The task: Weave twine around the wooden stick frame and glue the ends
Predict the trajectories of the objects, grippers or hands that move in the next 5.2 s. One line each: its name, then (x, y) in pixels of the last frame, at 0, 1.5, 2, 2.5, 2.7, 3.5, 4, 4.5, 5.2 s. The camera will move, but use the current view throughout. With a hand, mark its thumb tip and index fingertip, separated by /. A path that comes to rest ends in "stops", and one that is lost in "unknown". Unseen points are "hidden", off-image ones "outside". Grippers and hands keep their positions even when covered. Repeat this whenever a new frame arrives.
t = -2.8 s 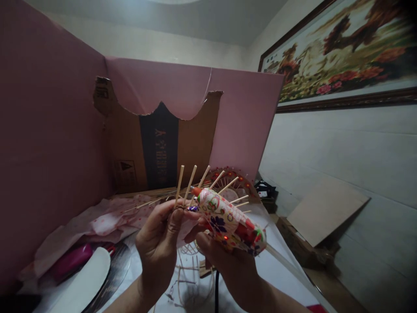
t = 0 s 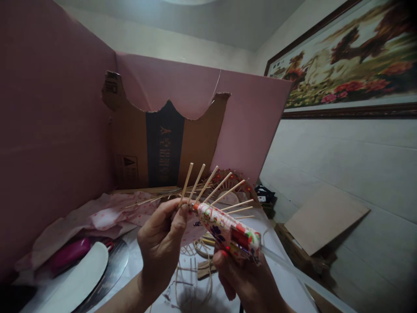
floral hot glue gun: hidden (227, 231) (227, 231) (227, 231) (227, 231) (230, 230) (225, 230) (277, 240) (257, 253)
semicircular wooden stick frame with pink fabric: (194, 223) (192, 223) (193, 223) (193, 223) (193, 223) (194, 223) (194, 223) (195, 221) (177, 210)
left hand: (186, 208)/(186, 201) (186, 206)/(188, 201) (186, 209)/(187, 202) (186, 209)/(187, 202) (186, 208)/(186, 202) (186, 207)/(188, 202) (187, 208)/(188, 202) (185, 207)/(186, 201) (164, 183)/(163, 182)

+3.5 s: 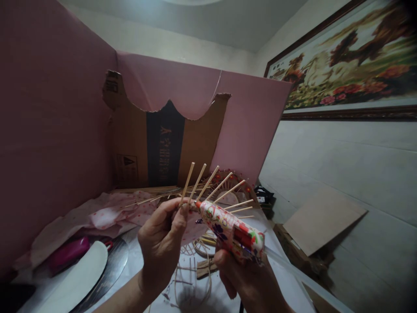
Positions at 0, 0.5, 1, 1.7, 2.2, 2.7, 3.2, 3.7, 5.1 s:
floral hot glue gun: (230, 230) (225, 229) (276, 238) (255, 253) (264, 257) (266, 258) (247, 237) (251, 237) (248, 239)
semicircular wooden stick frame with pink fabric: (194, 223) (194, 222) (195, 220) (178, 209) (179, 211) (182, 212) (183, 212) (182, 212) (178, 209)
length of jute twine: (195, 265) (194, 265) (195, 270) (194, 269) (194, 270) (196, 268) (196, 265) (196, 265) (177, 256)
left hand: (187, 207)/(188, 201) (187, 207)/(188, 202) (185, 206)/(186, 200) (165, 182)/(163, 181) (167, 184)/(166, 183) (170, 186)/(169, 185) (170, 186)/(169, 185) (170, 186)/(169, 185) (173, 200)/(173, 194)
right hand: (211, 254)/(212, 253) (206, 252)/(213, 260) (257, 261)/(230, 236) (261, 258)/(255, 245) (267, 264)/(265, 253) (268, 266)/(265, 252) (248, 244)/(248, 234) (252, 241)/(253, 232) (181, 205)/(177, 197)

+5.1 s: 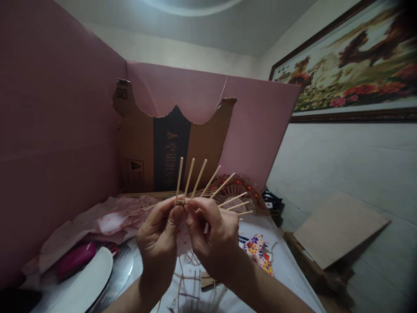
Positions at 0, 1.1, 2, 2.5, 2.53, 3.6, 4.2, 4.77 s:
semicircular wooden stick frame with pink fabric: (186, 217) (188, 216) (192, 218) (192, 219) (192, 219) (191, 223) (193, 226) (191, 228)
right hand: (189, 213)/(185, 205) (193, 216)/(188, 203) (197, 234)/(191, 207) (195, 234)/(188, 210) (196, 234)/(188, 210) (198, 232)/(190, 204) (212, 237)/(208, 210) (205, 240)/(203, 213)

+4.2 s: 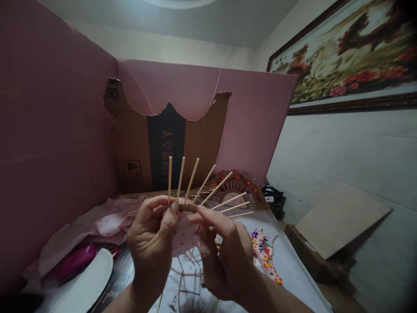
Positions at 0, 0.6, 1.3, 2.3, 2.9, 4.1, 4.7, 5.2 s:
semicircular wooden stick frame with pink fabric: (186, 226) (184, 228) (183, 228) (180, 228) (185, 212) (172, 198) (200, 222) (236, 216)
length of jute twine: (185, 271) (182, 274) (180, 277) (179, 277) (186, 264) (184, 267) outside (193, 254)
left hand: (178, 205)/(172, 201) (180, 207)/(175, 200) (177, 203)/(173, 199) (177, 201)/(176, 199) (185, 202)/(180, 192) (170, 194)/(160, 188) (220, 254)/(236, 244) (198, 231)/(195, 239)
right hand: (205, 236)/(200, 209) (199, 239)/(195, 213) (193, 242)/(188, 216) (190, 245)/(184, 219) (203, 220)/(200, 199) (199, 209)/(192, 205) (226, 241)/(214, 227) (261, 221)/(254, 215)

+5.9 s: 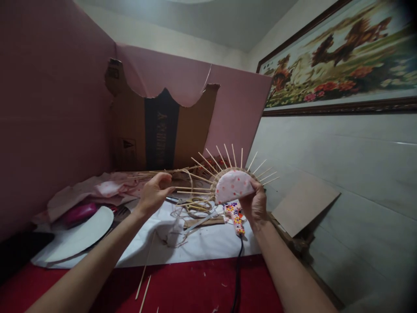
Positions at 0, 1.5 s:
semicircular wooden stick frame with pink fabric: (233, 183) (227, 175)
length of jute twine: (185, 196) (196, 214)
left hand: (177, 188)/(176, 179) (213, 190)/(205, 185)

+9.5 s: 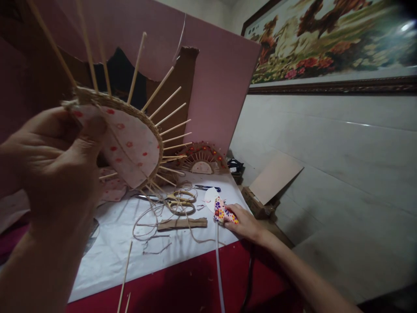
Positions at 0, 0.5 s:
right hand: (227, 223)/(224, 210) (217, 182)/(215, 183)

